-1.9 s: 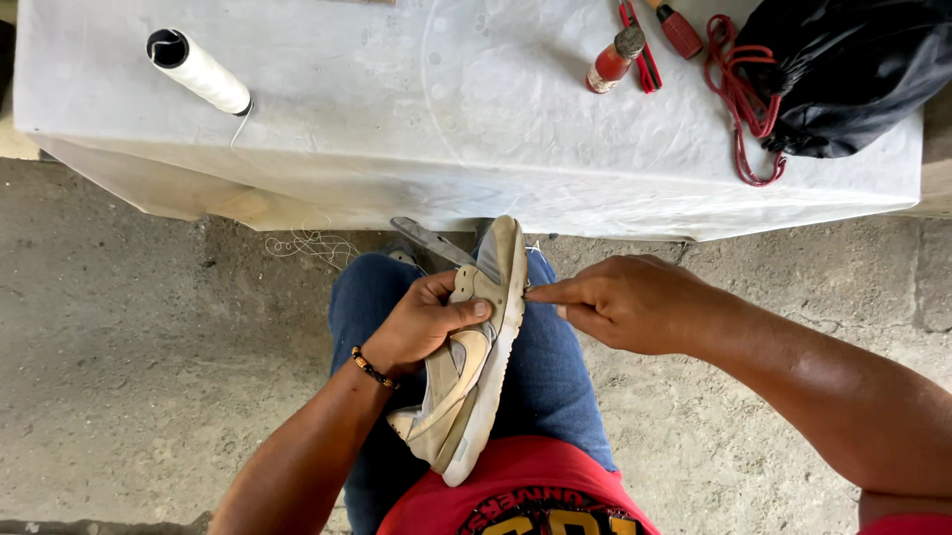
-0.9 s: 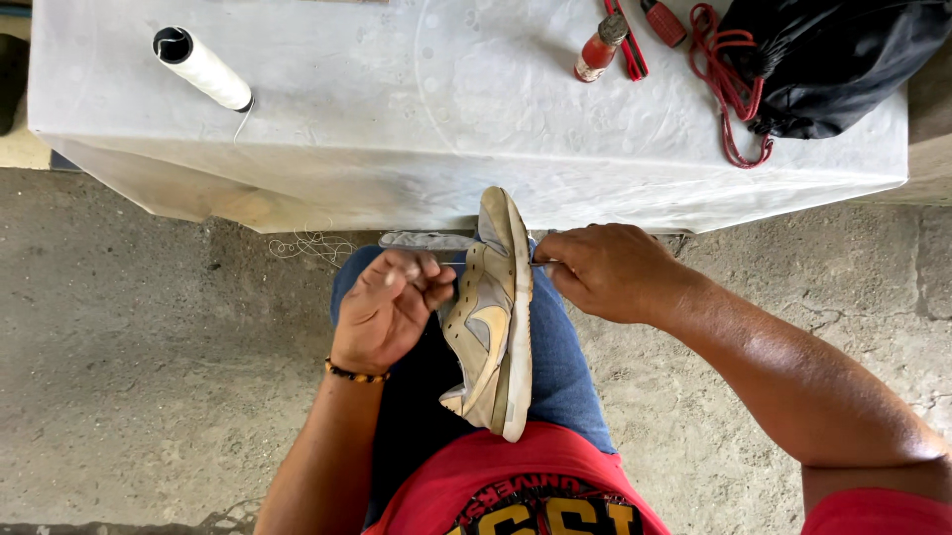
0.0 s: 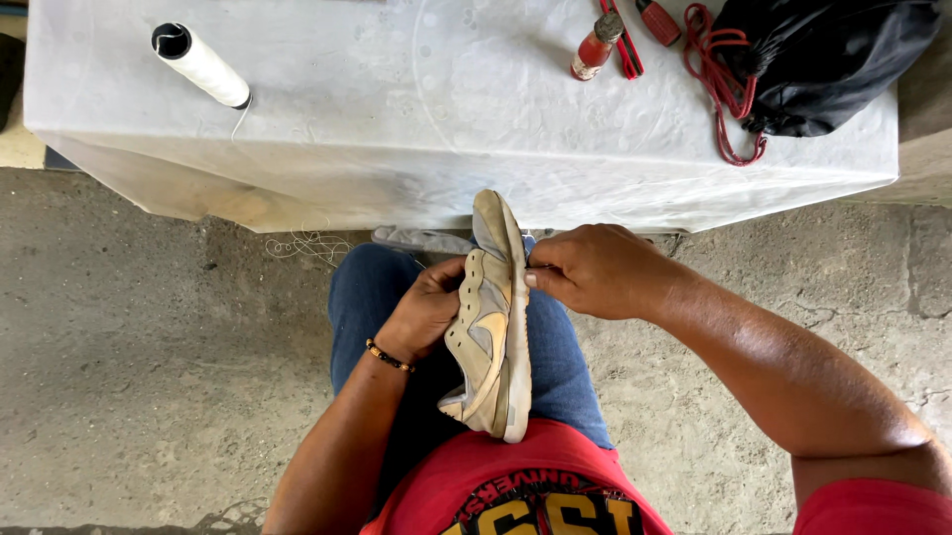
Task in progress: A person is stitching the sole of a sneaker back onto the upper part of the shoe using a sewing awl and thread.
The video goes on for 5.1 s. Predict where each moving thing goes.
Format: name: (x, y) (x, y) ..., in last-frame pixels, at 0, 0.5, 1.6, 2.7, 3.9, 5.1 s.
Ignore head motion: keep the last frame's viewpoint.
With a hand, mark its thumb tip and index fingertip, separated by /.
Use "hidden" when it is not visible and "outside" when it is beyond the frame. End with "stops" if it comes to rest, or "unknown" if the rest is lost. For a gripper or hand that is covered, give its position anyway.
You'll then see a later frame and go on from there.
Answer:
dark-handled sewing awl: (538, 266) (564, 256) (542, 273) (562, 270) (586, 323) (531, 276)
white stitching thread: (528, 238) (525, 243) (531, 244) (536, 247) (584, 258) (521, 255)
left hand: (491, 289)/(498, 271) (486, 284)/(491, 272) (393, 265)/(382, 261) (468, 278)/(456, 269) (488, 276)/(488, 290) (409, 280)/(381, 314)
right hand: (528, 274)/(536, 278) (517, 270)/(582, 263) (503, 291)/(530, 280) (567, 267)/(557, 265) (599, 255)/(608, 291) (504, 279)/(533, 281)

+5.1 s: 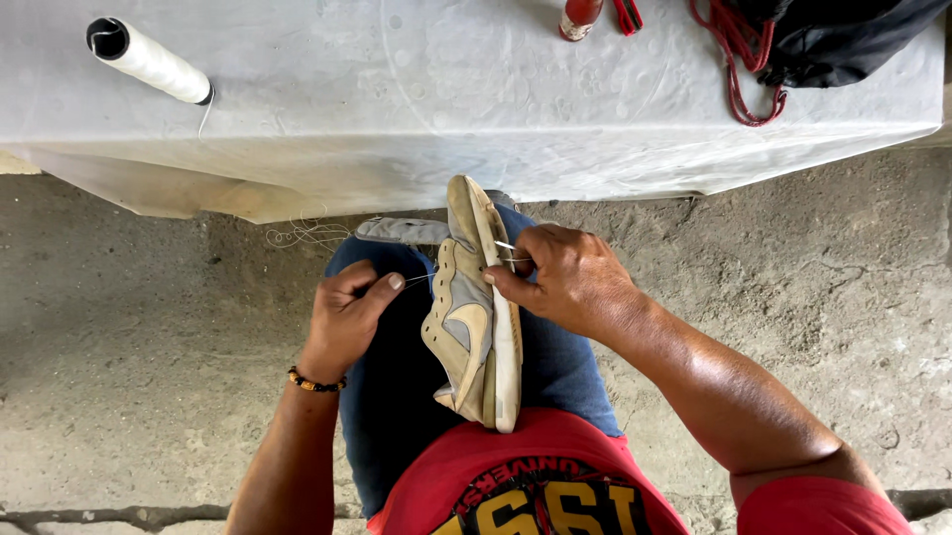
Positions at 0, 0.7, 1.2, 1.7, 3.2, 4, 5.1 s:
beige and grey sneaker: (474, 309) (475, 309) (465, 309) (445, 347) (486, 333) (486, 329) (498, 332)
dark-handled sewing awl: (524, 263) (553, 253) (564, 258) (537, 300) (552, 270) (534, 255) (533, 260)
white stitching thread: (503, 250) (519, 245) (520, 232) (509, 227) (509, 227) (509, 227) (520, 236)
left hand: (397, 274)/(370, 311) (432, 268)/(440, 273) (468, 284)/(462, 265) (454, 302)/(459, 280) (515, 286)/(504, 274) (511, 285)/(501, 270) (477, 268)/(490, 259)
right hand: (494, 269)/(526, 269) (520, 254)/(519, 253) (574, 204)/(569, 188) (538, 310)/(506, 281) (584, 271)/(545, 267) (567, 260)/(536, 258) (528, 270)/(532, 272)

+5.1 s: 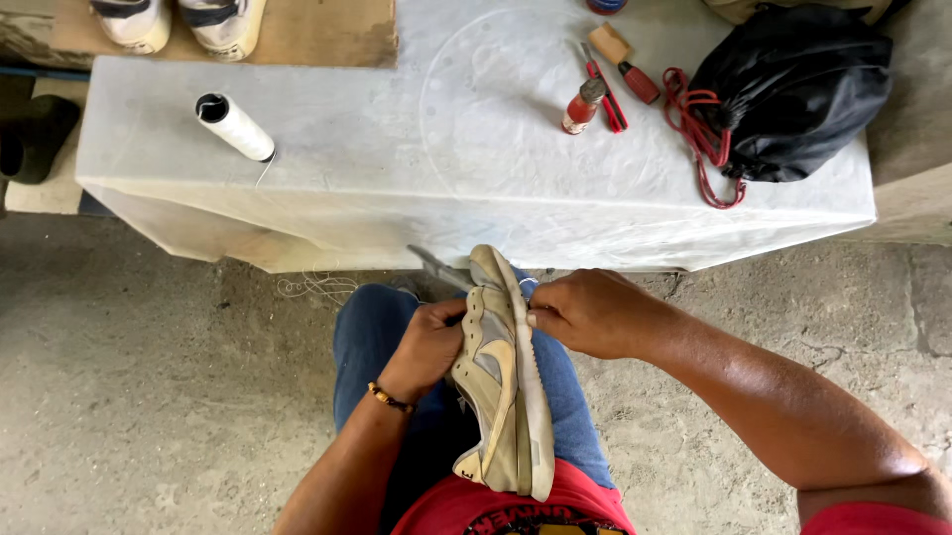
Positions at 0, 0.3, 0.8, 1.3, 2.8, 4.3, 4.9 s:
dark-handled sewing awl: (535, 309) (539, 311) (540, 307) (562, 304) (534, 316) (563, 316) (544, 305)
left hand: (485, 316)/(496, 309) (496, 326)/(505, 312) (490, 326)/(496, 316) (496, 322)/(505, 314) (440, 315)/(433, 331) (481, 330)/(463, 295) (481, 320)/(461, 290)
right hand: (531, 316)/(534, 320) (533, 317)/(536, 324) (534, 313)/(536, 319) (525, 308)/(573, 319) (492, 325)/(522, 321) (561, 316)/(542, 313) (529, 304)/(517, 275)

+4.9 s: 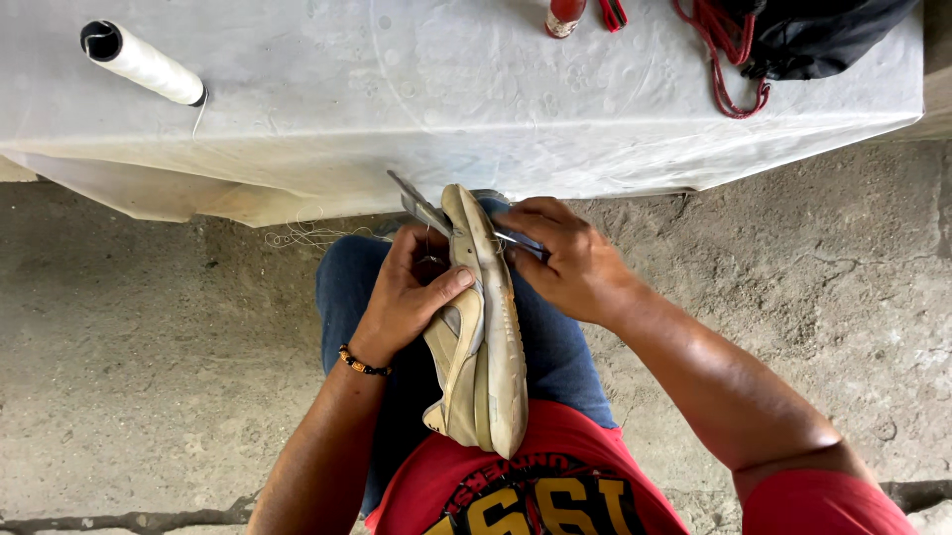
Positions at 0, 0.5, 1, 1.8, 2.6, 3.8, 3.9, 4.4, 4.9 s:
beige and grey sneaker: (479, 325) (477, 327) (477, 326) (474, 323) (471, 322) (469, 313) (466, 311) (446, 332) (449, 337)
dark-handled sewing awl: (531, 248) (532, 248) (503, 270) (525, 264) (522, 261) (536, 251) (541, 243) (530, 247) (529, 282)
white stitching thread: (509, 238) (509, 242) (491, 266) (506, 247) (505, 247) (519, 237) (527, 228) (494, 228) (491, 229)
left hand: (462, 270)/(441, 236) (470, 236)/(443, 228) (484, 225)/(466, 231) (430, 256)/(408, 261) (355, 219)/(336, 249) (458, 295)/(463, 268) (457, 293)/(464, 268) (420, 324)/(427, 306) (433, 340)/(439, 331)
right hand: (514, 248)/(499, 216) (534, 249)/(522, 251) (505, 276)/(499, 292) (484, 275)/(510, 271) (485, 278)/(518, 271) (508, 259)/(514, 256) (512, 252)/(511, 239) (538, 209)/(534, 193) (529, 291)/(498, 264)

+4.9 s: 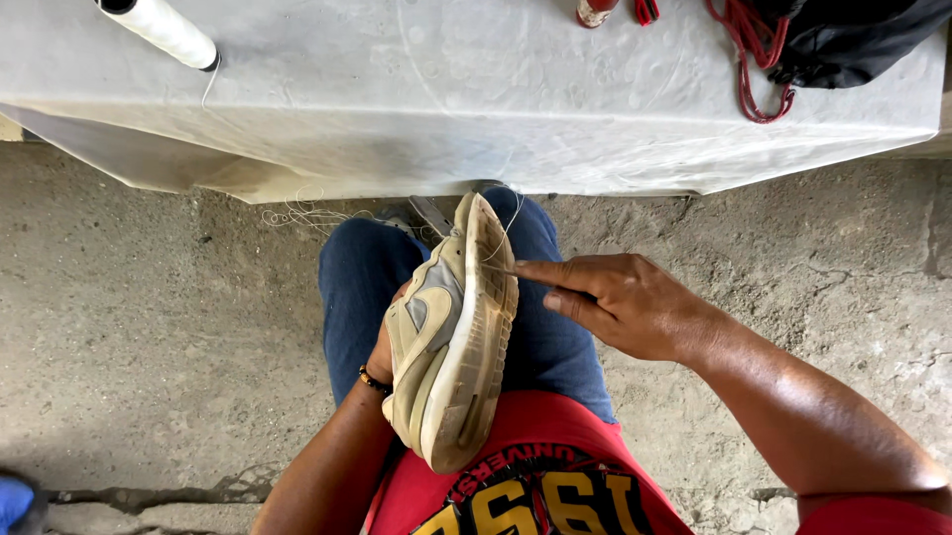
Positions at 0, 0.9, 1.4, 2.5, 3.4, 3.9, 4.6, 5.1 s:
beige and grey sneaker: (454, 333) (460, 337) (473, 339) (489, 326) (491, 332) (486, 330) (477, 324) (475, 322)
dark-handled sewing awl: (547, 284) (545, 283) (543, 282) (542, 263) (543, 270) (539, 268) (571, 264) (561, 270)
white stitching thread: (509, 227) (509, 227) (509, 227) hidden (425, 258) (415, 253) (523, 252) (524, 250)
left hand: (438, 335)/(443, 326) (459, 286)/(467, 291) (476, 295)/(481, 289) (484, 294)/(478, 273) (427, 278)/(435, 273) (483, 291)/(484, 262) (470, 298)/(472, 273) (439, 316)/(442, 294)
right hand: (547, 293)/(516, 264) (576, 294)/(536, 277) (582, 285)/(542, 275) (570, 269)/(542, 262) (548, 273)/(539, 275) (528, 275)/(547, 281) (519, 281)/(581, 274) (522, 277)/(563, 283)

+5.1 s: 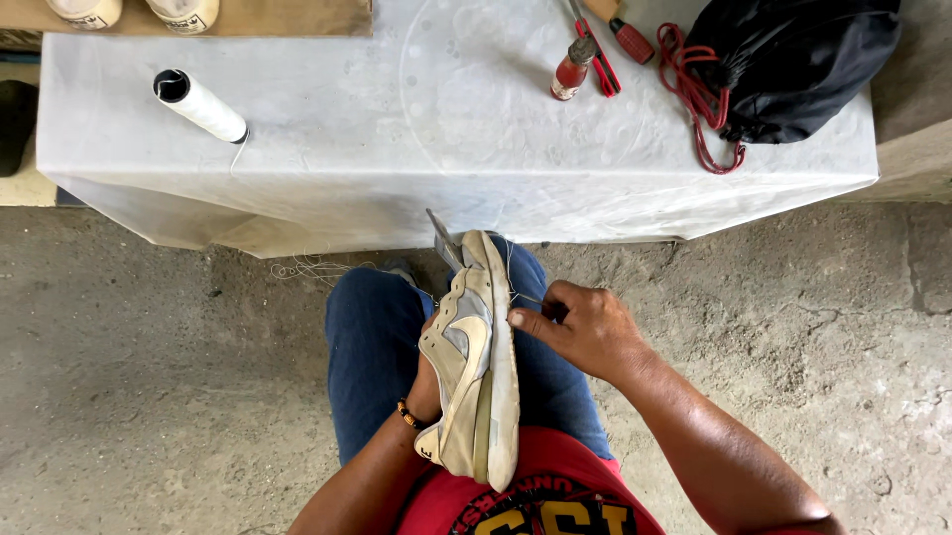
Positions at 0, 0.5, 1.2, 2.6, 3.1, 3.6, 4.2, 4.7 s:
dark-handled sewing awl: (550, 308) (558, 325) (558, 319) (544, 305) (555, 318) (550, 316) (520, 306) (530, 304)
white stitching thread: (515, 290) (514, 277) (513, 287) (513, 264) (508, 265) (508, 265) (508, 265) (509, 254)
left hand: (439, 355)/(441, 335) (435, 370)/(437, 352) (444, 389)/(446, 374) (475, 338)/(477, 326) (472, 336)/(480, 322) (472, 332)/(484, 322) (480, 334)/(482, 321) (454, 328)/(453, 317)
right hand: (514, 314)/(553, 319) (532, 297)/(541, 326) (548, 320)/(533, 311) (537, 259)/(528, 233) (557, 322)/(531, 300) (566, 321)/(537, 305) (551, 310)/(515, 307) (557, 308)/(529, 301)

